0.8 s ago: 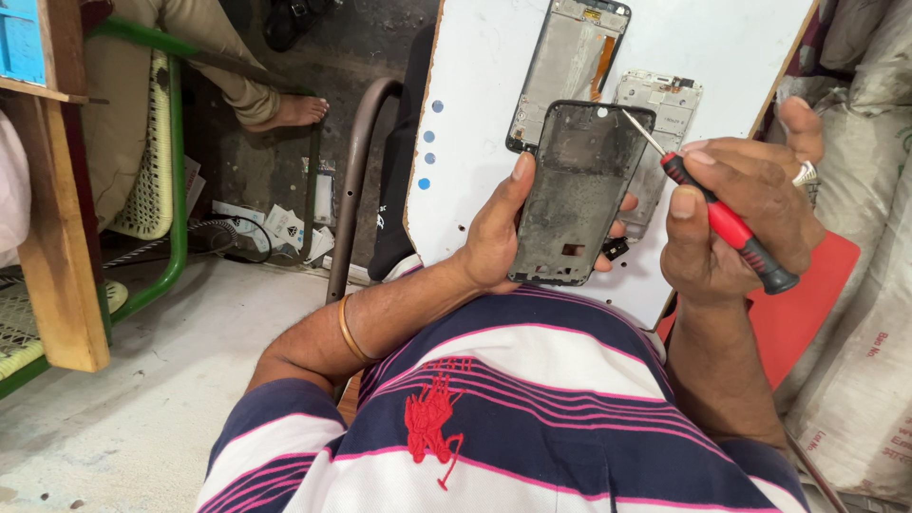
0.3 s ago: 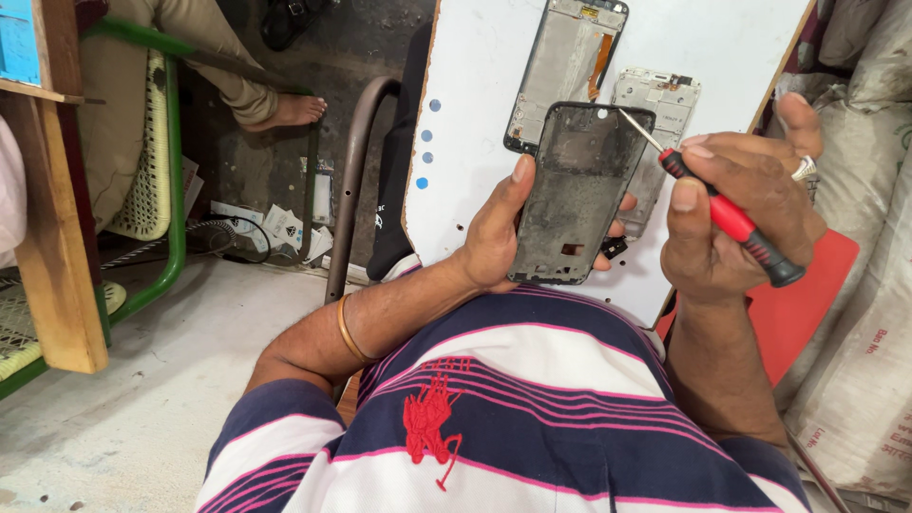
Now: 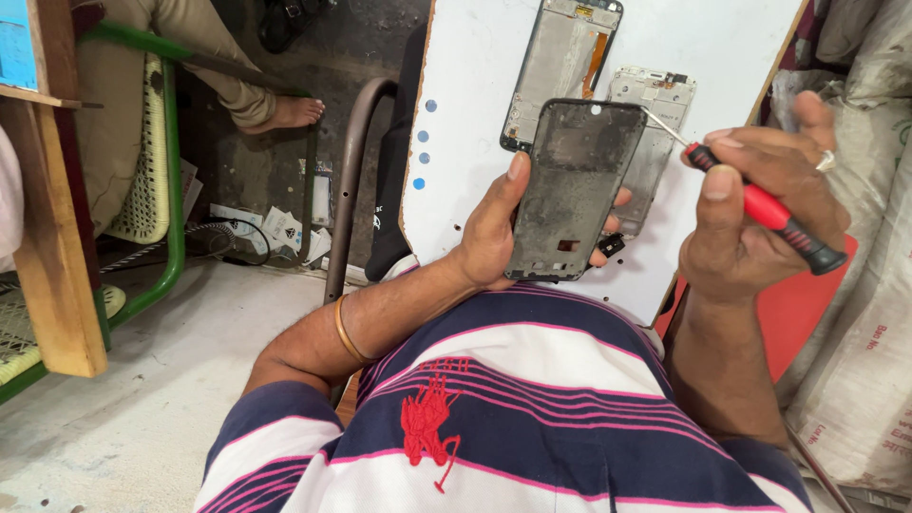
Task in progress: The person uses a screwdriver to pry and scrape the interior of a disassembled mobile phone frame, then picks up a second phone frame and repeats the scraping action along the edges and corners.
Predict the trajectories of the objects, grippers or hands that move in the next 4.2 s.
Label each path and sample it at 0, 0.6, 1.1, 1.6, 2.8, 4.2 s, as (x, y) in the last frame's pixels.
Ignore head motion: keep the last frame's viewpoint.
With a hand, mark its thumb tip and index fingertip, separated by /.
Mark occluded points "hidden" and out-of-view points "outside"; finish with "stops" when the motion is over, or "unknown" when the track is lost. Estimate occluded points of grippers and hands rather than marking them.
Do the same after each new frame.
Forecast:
dark grey phone frame: (574, 190) (562, 176) (564, 170) (564, 163) (565, 122) (512, 127)
red and black screwdriver: (752, 198) (726, 205) (731, 198) (719, 204) (599, 285) hidden
left hand: (513, 155)/(600, 161) (497, 144)/(593, 154) (506, 142)/(590, 140) (513, 145)/(584, 141) (502, 94)/(597, 99) (451, 96)/(549, 106)
right hand: (715, 169)/(720, 153) (693, 170)/(699, 163) (688, 171)/(702, 150) (672, 176)/(685, 163) (555, 265)/(561, 257) outside

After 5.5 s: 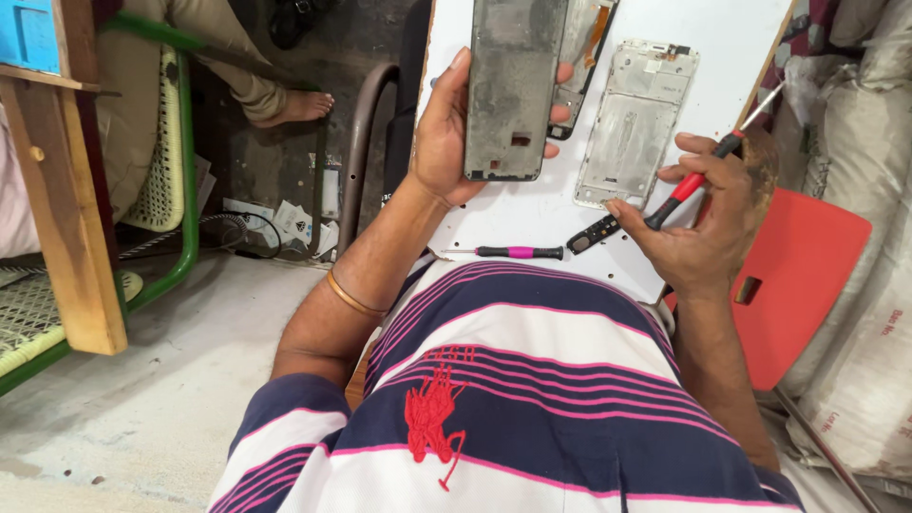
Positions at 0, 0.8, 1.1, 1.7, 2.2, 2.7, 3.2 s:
dark grey phone frame: (512, 80) (502, 93) (504, 94) (505, 88) (506, 82) (515, 90) (589, 145)
red and black screwdriver: (701, 172) (694, 169) (697, 166) (693, 168) (691, 168) (697, 173) (614, 229)
left hand: (460, 53)/(539, 37) (445, 61)/(533, 48) (449, 62)/(534, 46) (451, 63)/(536, 37) (452, 59)/(533, 36) (465, 66)/(550, 50) (570, 132)/(609, 124)
right hand: (607, 205)/(684, 166) (620, 188)/(679, 161) (617, 187)/(679, 159) (615, 191)/(675, 161) (614, 190)/(671, 159) (634, 185)/(667, 162) (641, 191)/(614, 194)

